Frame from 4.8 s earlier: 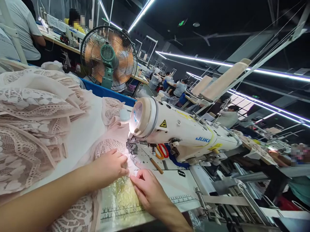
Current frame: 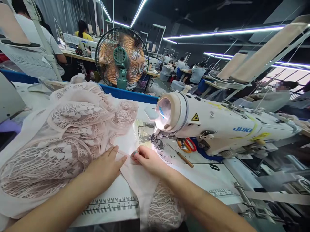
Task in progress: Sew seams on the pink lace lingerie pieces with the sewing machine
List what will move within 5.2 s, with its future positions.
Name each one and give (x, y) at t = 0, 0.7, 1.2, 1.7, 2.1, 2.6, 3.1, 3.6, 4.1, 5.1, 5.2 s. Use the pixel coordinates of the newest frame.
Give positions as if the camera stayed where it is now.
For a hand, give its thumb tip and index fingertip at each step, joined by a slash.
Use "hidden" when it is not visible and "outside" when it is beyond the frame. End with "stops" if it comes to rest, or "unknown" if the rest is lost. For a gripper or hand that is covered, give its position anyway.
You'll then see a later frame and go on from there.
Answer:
pink lace bra piece: (150, 190) (148, 193) (150, 194) (150, 194) (151, 193) (149, 191) (148, 192) (147, 193) (148, 193) (142, 192) (142, 193)
small dark metal blade: (134, 155) (121, 151) (127, 154) (127, 154) (135, 158) (133, 154) (129, 153) (127, 154) (136, 157) (124, 154) (124, 154)
left hand: (117, 168)/(125, 158) (119, 173)/(124, 159) (118, 174)/(126, 157) (118, 174)/(127, 155) (119, 173)/(126, 157) (116, 172)/(122, 156) (116, 173)/(123, 156) (114, 173)/(122, 157) (119, 173)/(121, 156) (123, 183)/(128, 160) (123, 183)/(128, 160)
right hand: (134, 153)/(136, 157) (123, 152)/(125, 156) (131, 155)/(131, 160) (130, 154)/(131, 158) (138, 157)/(140, 163) (139, 156)/(135, 157) (133, 155)/(133, 158) (132, 156)/(133, 161) (142, 158)/(141, 164) (128, 156)/(128, 158) (128, 158)/(127, 158)

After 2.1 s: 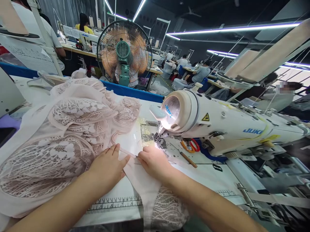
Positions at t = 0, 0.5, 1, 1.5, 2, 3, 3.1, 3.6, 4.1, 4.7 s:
pink lace bra piece: (154, 193) (152, 191) (151, 192) (150, 193) (151, 194) (145, 192) stops
small dark metal blade: (138, 157) (136, 153) (131, 152) (129, 153) (138, 156) (126, 152) (126, 153) (130, 153) (136, 156) (136, 156)
left hand: (121, 172)/(128, 156) (118, 171)/(125, 155) (118, 172)/(125, 155) (116, 172)/(124, 155) (122, 173)/(123, 155) (126, 182)/(131, 159) (126, 182)/(130, 159) (127, 183)/(131, 158) (126, 181)/(132, 158) (123, 180)/(131, 159)
right hand: (141, 156)/(142, 163) (142, 155)/(137, 156) (135, 154)/(136, 157) (134, 155)/(135, 161) (145, 157)/(144, 164) (130, 155)/(130, 157) (131, 157)/(130, 157) (136, 157)/(135, 159) (143, 159)/(141, 162) (144, 160)/(141, 162)

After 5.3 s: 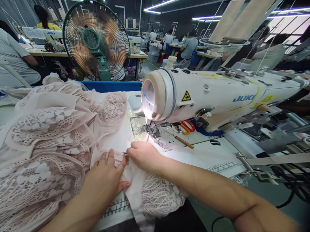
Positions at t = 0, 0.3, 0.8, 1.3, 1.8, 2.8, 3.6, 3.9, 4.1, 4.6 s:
small dark metal blade: (125, 153) (133, 154) (132, 152) (128, 153) (136, 153) (137, 152) (136, 152) (139, 152) (130, 154) (134, 153)
left hand: (119, 179)/(125, 157) (120, 180)/(126, 158) (129, 176)/(125, 160) (131, 179)/(132, 157) (130, 180)/(132, 158) (127, 179)/(130, 158) stops
right hand: (131, 155)/(131, 157) (142, 156)/(139, 158) (136, 152)/(138, 155) (135, 154)/(134, 156) (146, 152)/(144, 155) (145, 152)/(143, 155) (144, 152)/(144, 155) (148, 152)/(145, 155) (139, 154)/(137, 156) (142, 152)/(140, 155)

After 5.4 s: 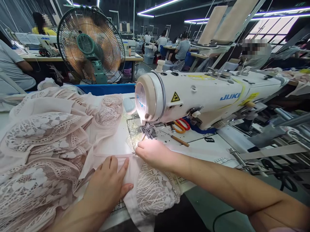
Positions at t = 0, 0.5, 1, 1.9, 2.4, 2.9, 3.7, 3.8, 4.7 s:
pink lace bra piece: (143, 185) (143, 185) (143, 185) (150, 188) (144, 182) (145, 181) (145, 184) (145, 183) (148, 187)
small dark metal blade: (135, 153) (134, 153) (185, 140) (203, 142) (203, 142) (203, 141) (204, 139) (206, 139) (130, 157)
left hand: (125, 182)/(128, 160) (125, 183)/(127, 160) (123, 181)/(125, 160) (141, 158)/(134, 160) (137, 155)/(130, 157) (130, 154)/(124, 159) (121, 165)/(131, 159) (129, 168)/(131, 159) (136, 176)/(132, 163)
right hand: (142, 153)/(140, 156) (141, 154)/(139, 156) (186, 142)/(188, 146) (179, 150)/(176, 153) (135, 151)/(130, 152) (181, 140)/(177, 142) (205, 142)/(203, 141) (205, 143)/(203, 142) (132, 155)/(135, 158)

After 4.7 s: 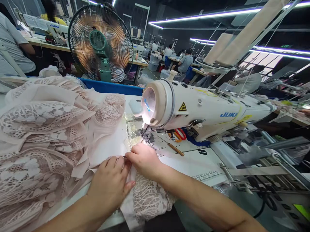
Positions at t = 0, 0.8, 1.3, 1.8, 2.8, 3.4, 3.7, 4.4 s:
small dark metal blade: (126, 159) (133, 155) (170, 154) (202, 154) stops
left hand: (130, 179)/(127, 165) (129, 178)/(130, 161) (119, 157)/(118, 160) (120, 158)/(122, 160) (135, 150)/(127, 152) (130, 152)/(125, 149) (130, 154)/(128, 152) (128, 155)/(127, 154)
right hand: (128, 157)/(131, 159) (138, 154)/(139, 159) unknown

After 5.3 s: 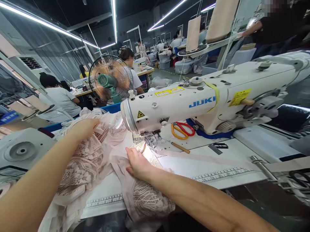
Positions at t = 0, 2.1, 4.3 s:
pink lace bra piece: (138, 187) (117, 143) hidden
left hand: (101, 125)/(96, 128) (139, 153)/(141, 149) unknown
right hand: (128, 170)/(125, 148) (165, 189)/(160, 184) (180, 160)/(175, 152)

